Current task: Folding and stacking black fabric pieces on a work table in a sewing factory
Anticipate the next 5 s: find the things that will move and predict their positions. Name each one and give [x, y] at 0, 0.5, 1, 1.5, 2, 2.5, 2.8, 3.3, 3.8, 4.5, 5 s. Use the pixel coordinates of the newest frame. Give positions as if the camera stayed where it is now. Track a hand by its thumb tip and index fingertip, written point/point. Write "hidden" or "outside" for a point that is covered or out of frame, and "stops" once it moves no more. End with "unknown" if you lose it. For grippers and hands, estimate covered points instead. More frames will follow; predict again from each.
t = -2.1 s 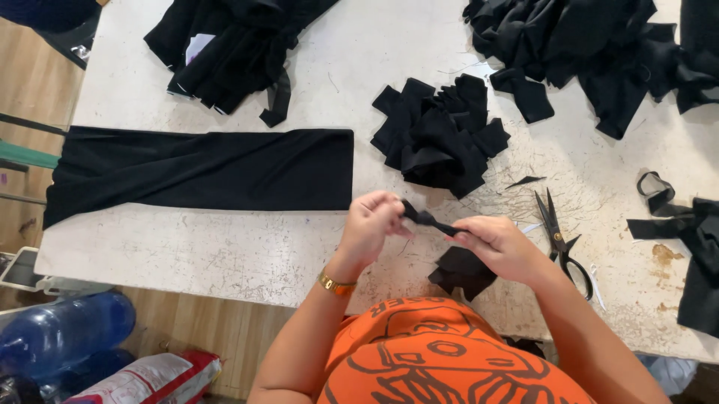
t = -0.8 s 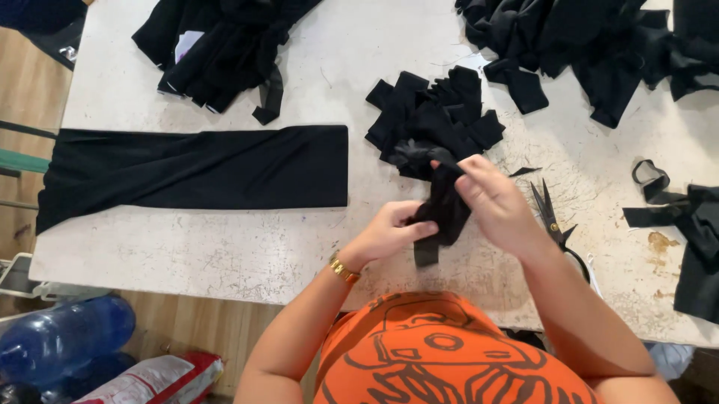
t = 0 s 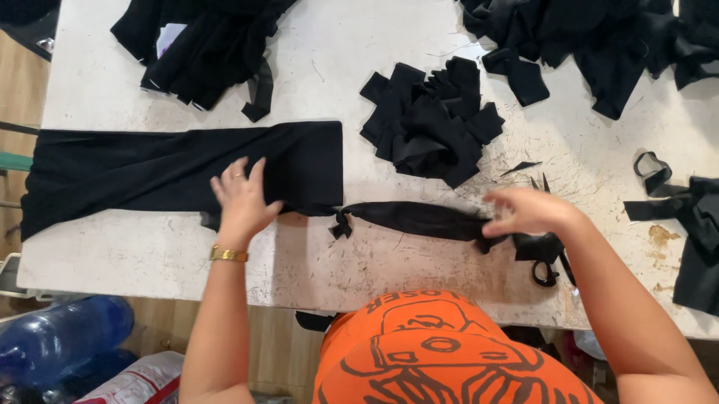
loose pile of small black fabric pieces: [433, 121] [445, 98] [465, 53] [482, 55] [503, 50] stops
stack of folded black fabric pieces: hidden [385, 91] [357, 63] [351, 66] [348, 73] [348, 72] [349, 61] [354, 51] [395, 69] [398, 58] [399, 128]
small black fabric piece: hidden hidden [395, 111] [386, 135] [385, 124] [414, 86] [425, 74] [400, 91] [405, 91] [402, 82] [396, 140]
left hand: [279, 207]/[263, 161] [369, 152]/[377, 120] [367, 139]/[366, 98] [357, 118]/[356, 107] [327, 103]/[326, 90] [341, 130]/[338, 117] [334, 92]/[341, 89] [378, 23]/[340, 31] [397, 56]/[376, 60] [411, 63]/[392, 65] [379, 111]/[374, 105]
right hand: [485, 235]/[481, 204] [461, 154]/[463, 144] [490, 101]/[485, 96] [460, 128]/[465, 124] [412, 130]/[409, 127] [449, 60]/[438, 59] [445, 59]/[436, 61] [418, 63]/[405, 69] [412, 50]/[402, 28] [418, 37]/[411, 30] [413, 157]/[416, 147]

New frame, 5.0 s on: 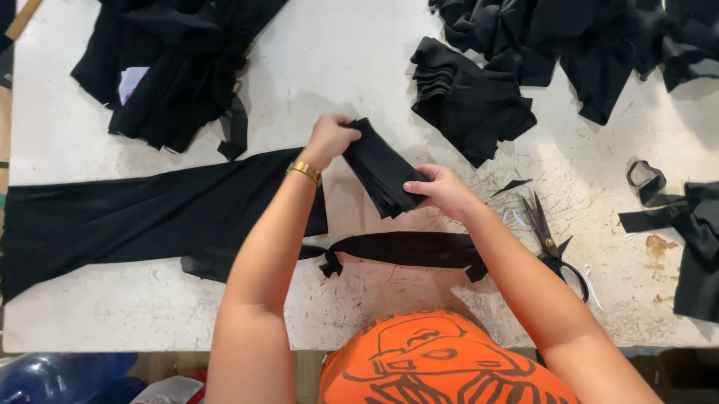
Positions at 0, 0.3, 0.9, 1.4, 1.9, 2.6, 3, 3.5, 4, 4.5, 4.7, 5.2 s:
stack of folded black fabric pieces: [382, 168] [395, 169] [395, 169] [395, 169] [388, 166] [392, 182] [392, 182] [392, 182] [391, 169] [385, 170] [386, 170] [401, 178]
small black fabric piece: hidden hidden [526, 113] [460, 97] [386, 162] hidden hidden hidden hidden hidden hidden hidden
small black fabric piece: hidden hidden hidden hidden hidden [510, 103] [480, 163] [384, 152] [385, 166] [380, 166] [380, 165] hidden
left hand: [361, 136]/[356, 130] [407, 126]/[398, 102] [470, 114]/[452, 82] [470, 82]/[467, 74] [352, 149]/[341, 143] [366, 147]/[350, 129] [481, 158]/[479, 142] [352, 127]/[355, 122] [346, 147]/[343, 145] [345, 141]/[342, 142] [344, 142]/[342, 144] [346, 138]/[333, 131]
right hand: [400, 188]/[403, 175] [516, 125]/[542, 113] [559, 96]/[551, 84] [452, 148]/[446, 120] [437, 165]/[436, 160] [538, 105]/[546, 104] [493, 135]/[487, 137] [399, 186]/[403, 182] [418, 177]/[429, 160] [406, 186]/[411, 175] [407, 184]/[415, 177] [523, 119]/[541, 121]

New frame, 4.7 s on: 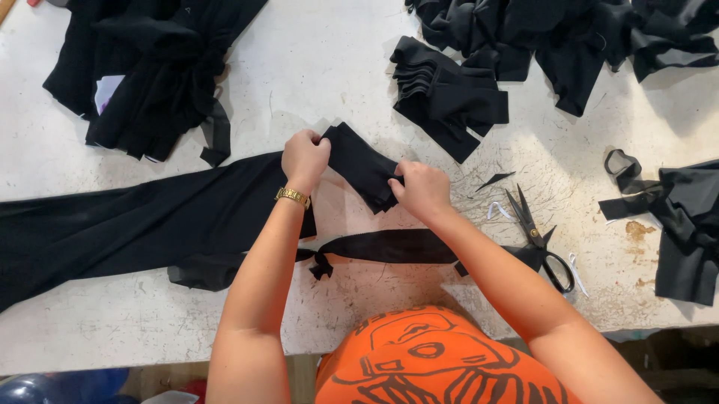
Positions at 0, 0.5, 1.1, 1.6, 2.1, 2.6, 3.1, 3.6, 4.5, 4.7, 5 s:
small black fabric piece: hidden [470, 104] [460, 108] [377, 140] [367, 163] hidden hidden hidden hidden hidden hidden
small black fabric piece: hidden hidden hidden hidden hidden [472, 83] [445, 151] [366, 160] hidden hidden hidden
small black fabric piece: hidden hidden hidden hidden hidden hidden hidden hidden [457, 49] [457, 27] [459, 37]
left hand: [326, 143]/[324, 145] [328, 139]/[314, 133] [444, 138]/[433, 69] [359, 106]/[358, 99] [326, 145]/[306, 126] [332, 131]/[314, 115] [455, 146]/[452, 131] [331, 137]/[327, 139] [340, 118]/[327, 102] [365, 115]/[353, 94] [405, 104]/[390, 68]
right hand: [391, 183]/[398, 175] [501, 113]/[518, 115] [480, 107]/[474, 100] [402, 177]/[398, 168] [492, 99]/[511, 98] [506, 83]/[513, 76] [452, 148]/[444, 91] [398, 169]/[400, 158] [487, 48]/[485, 40] [494, 22]/[490, 12] outside

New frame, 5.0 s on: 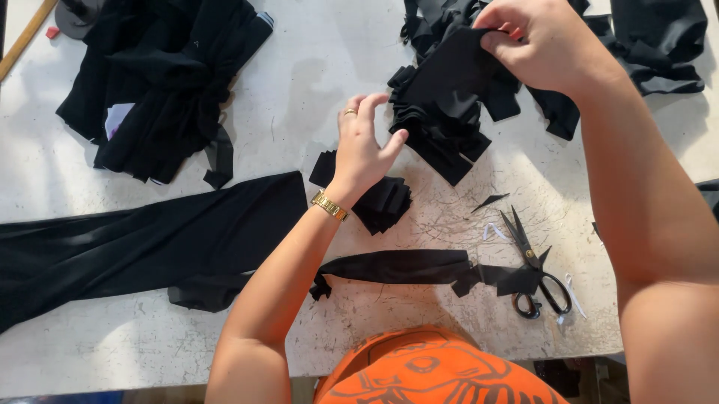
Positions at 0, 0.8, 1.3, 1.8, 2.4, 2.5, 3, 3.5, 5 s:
small black fabric piece: [452, 73] [401, 164] [384, 133] [359, 175] hidden hidden hidden hidden hidden
left hand: [402, 133]/[387, 100] [400, 131]/[397, 89] [364, 112]/[365, 82] [322, 159]/[313, 152] [323, 172]/[305, 166] [324, 171]/[305, 164] [301, 191]/[286, 183] [298, 196]/[281, 187] [329, 172]/[305, 155]
right hand: [487, 39]/[476, 35] [422, 134]/[404, 125] [394, 158]/[383, 143] [379, 179]/[382, 167] [467, 112]/[464, 100] [464, 114]/[457, 108] [479, 99]/[466, 110] [462, 81]/[454, 78] [471, 118]/[468, 115]

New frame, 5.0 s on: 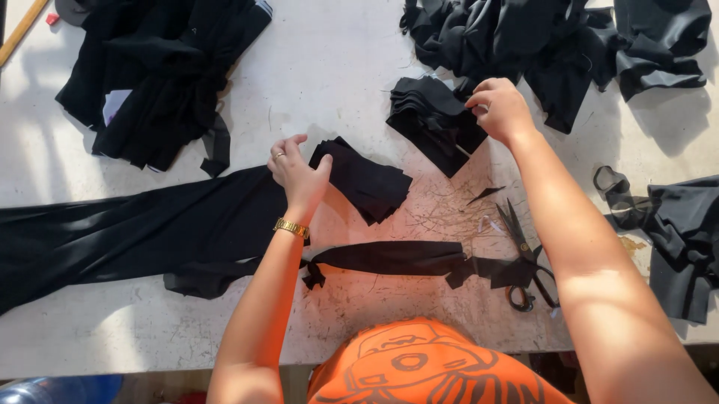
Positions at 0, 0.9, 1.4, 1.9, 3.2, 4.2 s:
small black fabric piece: hidden [452, 98] [440, 91] [420, 150] hidden hidden
small black fabric piece: hidden hidden hidden hidden [451, 77] [366, 178]
left hand: [328, 159]/[304, 141] [314, 163]/[295, 148] [330, 151]/[307, 132] [422, 140]/[419, 124] [363, 126]/[334, 92] [335, 157]/[325, 155]
right hand: [473, 108]/[469, 105] [477, 101]/[467, 94] [470, 82]/[461, 76] [442, 177]/[437, 87] [474, 45]/[463, 44] [383, 190]/[384, 175]

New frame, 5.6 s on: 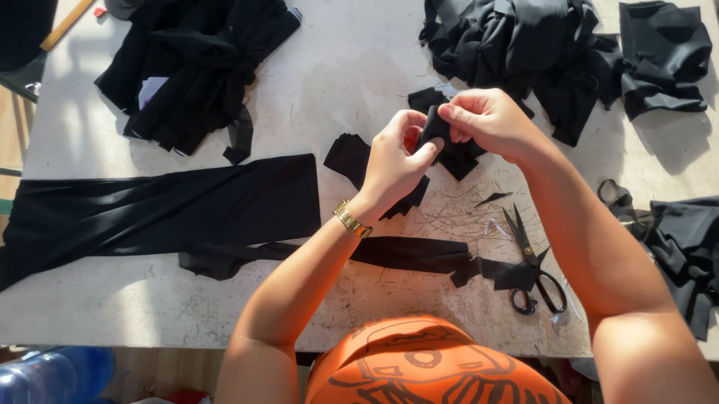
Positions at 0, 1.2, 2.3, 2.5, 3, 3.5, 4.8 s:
loose pile of small black fabric pieces: [455, 151] [455, 151] [455, 151] [455, 151] [455, 151] [455, 151] [406, 151]
small black fabric piece: hidden [454, 134] [411, 162] [375, 155] [381, 175] hidden hidden
small black fabric piece: hidden hidden hidden hidden [454, 126] [455, 102] [407, 147]
left hand: [441, 143]/[431, 126] [343, 153]/[325, 127] [425, 147]/[411, 141] [363, 128]/[350, 122] [355, 159]/[333, 133] [352, 152]/[336, 131] [418, 136]/[402, 137]
right hand: [442, 108]/[444, 126] [482, 159]/[475, 143] [447, 147]/[423, 99] [410, 188]/[403, 177] [482, 158]/[477, 147] [485, 96]/[480, 91] [418, 203]/[411, 171]

